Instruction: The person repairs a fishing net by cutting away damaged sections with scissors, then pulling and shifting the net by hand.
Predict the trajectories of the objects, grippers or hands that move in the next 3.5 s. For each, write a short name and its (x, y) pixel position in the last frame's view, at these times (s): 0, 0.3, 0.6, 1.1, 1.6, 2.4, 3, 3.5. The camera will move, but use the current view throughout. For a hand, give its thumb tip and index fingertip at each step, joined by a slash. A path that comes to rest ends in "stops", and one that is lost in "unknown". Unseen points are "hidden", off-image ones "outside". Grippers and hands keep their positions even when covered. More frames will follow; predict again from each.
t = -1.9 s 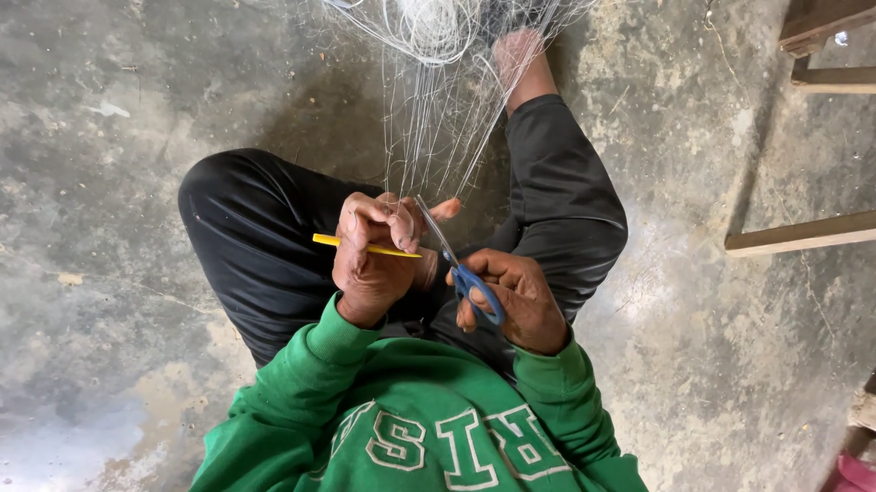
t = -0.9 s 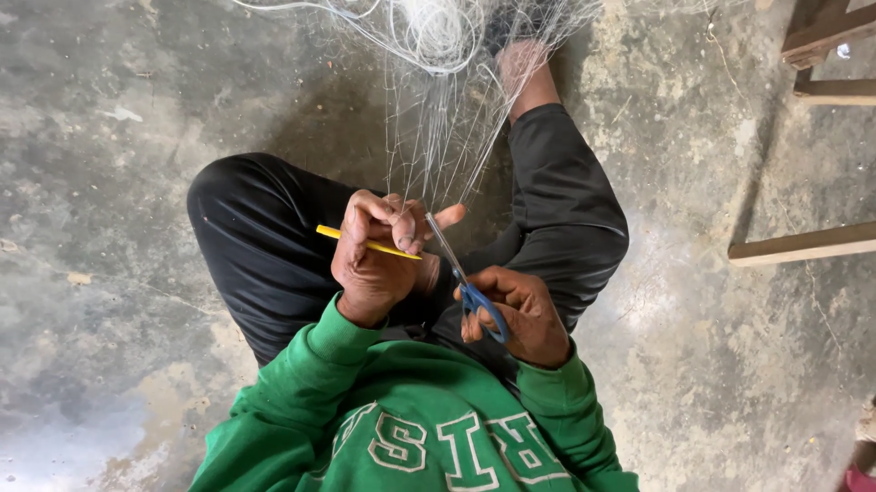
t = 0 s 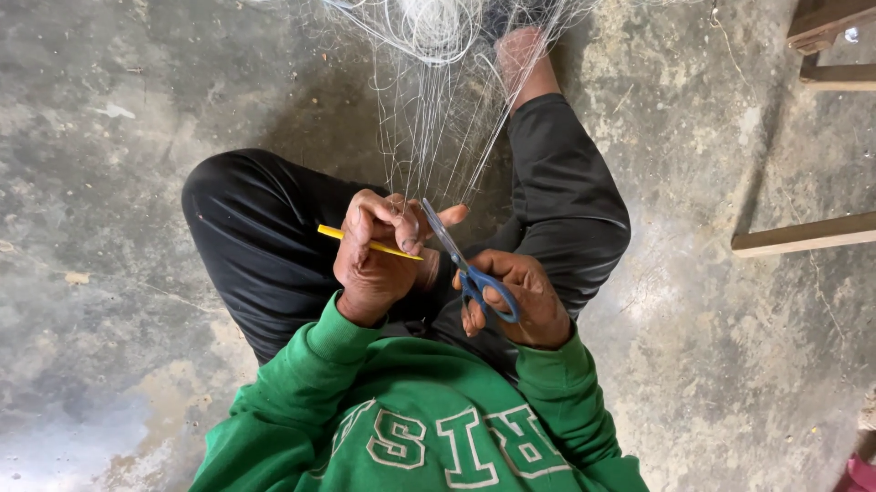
blue-handled scissors: (468, 271) (472, 268) (471, 268) (469, 270) (493, 254) (386, 217) hidden hidden
yellow netting needle: (370, 243) (368, 240) (368, 239) (366, 241) (314, 218) (156, 294) (51, 255) (199, 299)
white nylon fishing net: (438, 61) (437, 60) (439, 60) (437, 56) (429, 11) (446, 89) (362, 55) outside
left hand: (353, 219)/(384, 222) (353, 212)/(382, 217) (352, 210)/(382, 218) (349, 210)/(375, 218) (285, 177)/(318, 180) (92, 243)/(141, 246) outside/(28, 180) (171, 239)/(214, 240)
right hand: (484, 296)/(459, 279) (487, 294)/(464, 276) (487, 291)/(463, 275) (488, 296)/(470, 279) (496, 273)/(489, 253) (398, 236)/(395, 227) (347, 192)/(349, 181) (469, 223)/(445, 250)

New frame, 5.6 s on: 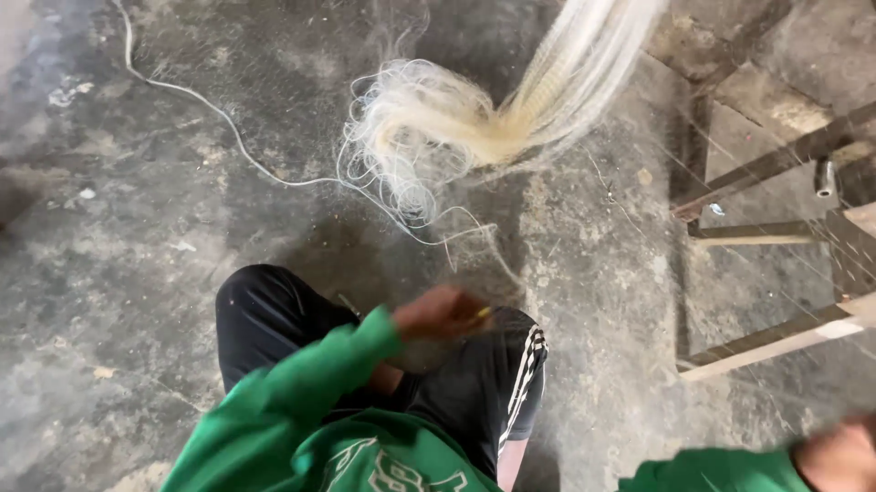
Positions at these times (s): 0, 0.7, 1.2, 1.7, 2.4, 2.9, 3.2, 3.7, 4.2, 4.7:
yellow netting needle: (482, 314) (327, 361) (458, 351) (374, 315) (377, 222) (258, 403) (223, 417) (220, 426) (233, 429) (232, 425)
white nylon fishing net: (472, 130) (426, 161) (433, 160) (425, 162) (438, 159) (427, 193) (429, 210) (418, 220) (411, 201) (414, 202)
left hand: (489, 316)/(469, 317) (337, 364)/(349, 363) (467, 354)/(472, 372) (386, 314)/(394, 303) (393, 218)/(396, 228) (281, 397)/(280, 405) (244, 407)/(249, 417) (240, 416)/(245, 424) (253, 417)/(259, 427) (251, 413)/(257, 426)

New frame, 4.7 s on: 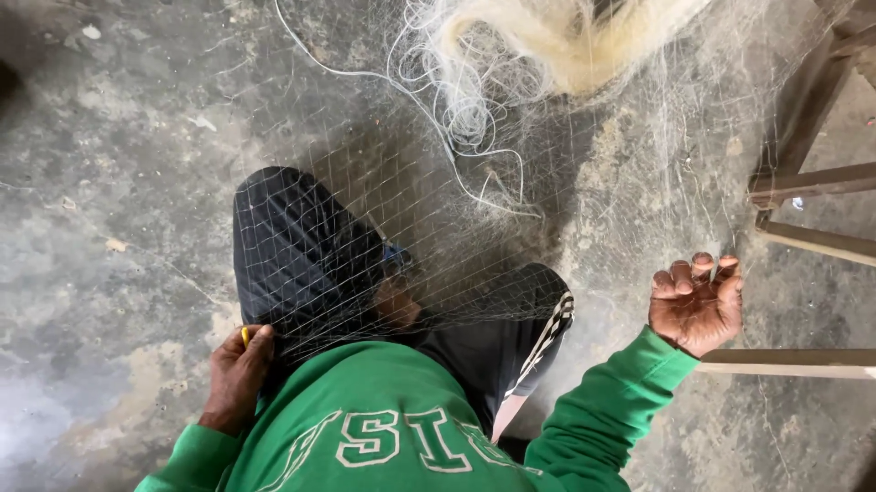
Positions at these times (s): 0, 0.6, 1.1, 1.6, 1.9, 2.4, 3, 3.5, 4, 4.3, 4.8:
yellow netting needle: (246, 336) (228, 298) (163, 311) (394, 232) (462, 209) (349, 313) (203, 298) (234, 291) (409, 273) (404, 264) (399, 252)
white nylon fishing net: (486, 137) (472, 162) (467, 86) (470, 108) (433, 128) (464, 161) (422, 173) (420, 172) (490, 137) (518, 100) (505, 82)
left hand: (267, 327)/(271, 341) (255, 298)/(256, 305) (193, 303)/(196, 309) (415, 234)/(405, 220) (474, 228)/(459, 211) (373, 318)/(366, 317) (242, 292)/(238, 308) (270, 277)/(255, 280) (404, 279)/(402, 274) (414, 262)/(414, 254) (376, 228)/(370, 221)
right hand: (732, 280)/(729, 262) (641, 279)/(663, 272) (434, 232)/(453, 197) (387, 293)/(396, 286) (393, 275)/(399, 284) (538, 263)/(531, 249) (443, 284)/(456, 287) (413, 260)/(404, 229) (572, 209)/(575, 193) (489, 263)/(487, 255) (394, 327)/(396, 319)

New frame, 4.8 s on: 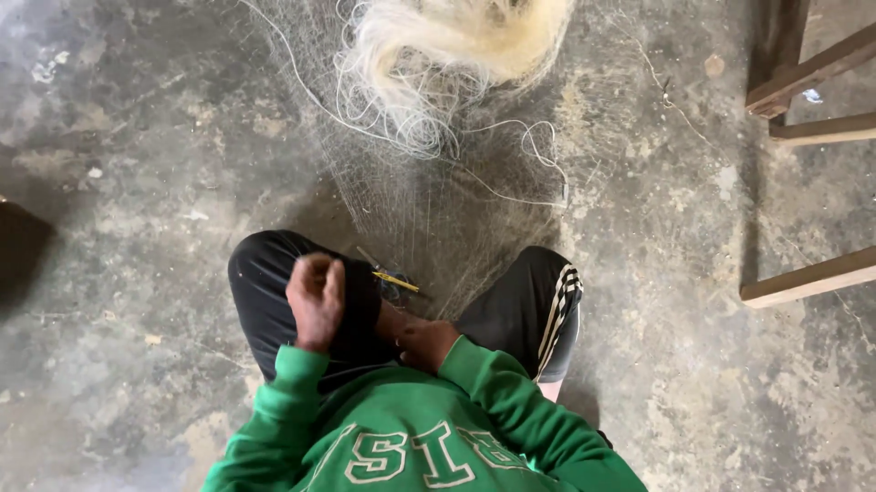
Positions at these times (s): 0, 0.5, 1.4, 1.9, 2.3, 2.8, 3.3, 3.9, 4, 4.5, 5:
white nylon fishing net: (424, 96) (418, 82) (380, 91) (382, 121) (387, 127) (377, 132) (374, 163) (441, 137) (441, 126) (424, 123) (387, 113)
left hand: (345, 265)/(338, 260) (350, 256)/(351, 260) (263, 313)/(273, 312) (215, 310)/(228, 303) (209, 312)/(220, 305) (207, 318)/(221, 310) (200, 310)/(215, 304) (332, 285)/(317, 252) (337, 273)/(324, 254) (270, 284)/(275, 298) (120, 271)/(135, 280)
right hand: (403, 352)/(403, 344) (422, 341)/(416, 326) (419, 214)/(433, 213) (477, 251)/(488, 250) (482, 260)/(491, 262) (508, 246)/(515, 239) (510, 245)/(522, 222) (333, 241)/(327, 264) (301, 262)/(257, 286) (429, 212)/(443, 178) (410, 269)/(426, 271)

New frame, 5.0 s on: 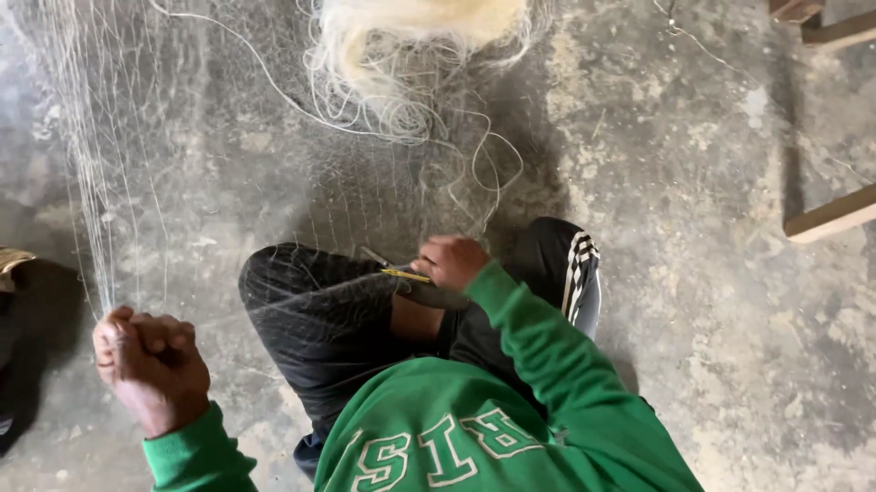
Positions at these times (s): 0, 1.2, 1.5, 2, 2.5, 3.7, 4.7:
white nylon fishing net: (356, 109) (343, 121) (346, 122) (337, 128) (344, 125) (423, 147) (420, 168)
left hand: (117, 318)/(133, 324) (107, 325)/(122, 317) (150, 339)/(162, 328) (186, 375)/(202, 362) (196, 349)/(222, 356) (371, 269)/(356, 250) (458, 229)/(455, 233)
right hand: (413, 264)/(431, 263) (479, 312)/(483, 302) (483, 293)/(488, 268) (547, 216)/(561, 188) (382, 251)/(367, 222) (509, 304)/(517, 275) (526, 305)/(524, 280)

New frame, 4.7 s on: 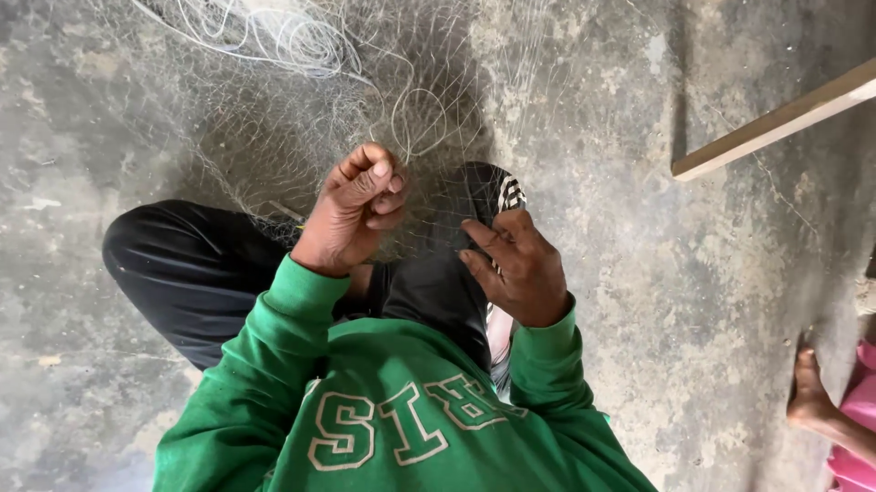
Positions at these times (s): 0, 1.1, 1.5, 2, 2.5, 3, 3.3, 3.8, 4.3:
white nylon fishing net: (335, 89) (319, 71) (316, 66) (314, 59) (314, 45) (290, 93) (300, 114) (355, 108) (316, 113)
left hand: (389, 165)/(384, 170) (381, 142)/(375, 145) (375, 149)/(363, 146) (327, 138)/(336, 157) (270, 159)/(303, 153) (218, 141)/(217, 121) (191, 128)/(222, 132) (140, 135)/(200, 137) (168, 142)/(218, 135)
right hand: (465, 247)/(462, 220) (442, 262)/(437, 230) (425, 264)/(421, 233) (412, 260)/(405, 230) (375, 269)/(368, 240) (422, 313)/(426, 296) (341, 280)/(350, 280) (389, 101)/(401, 77) (337, 248)/(325, 235)

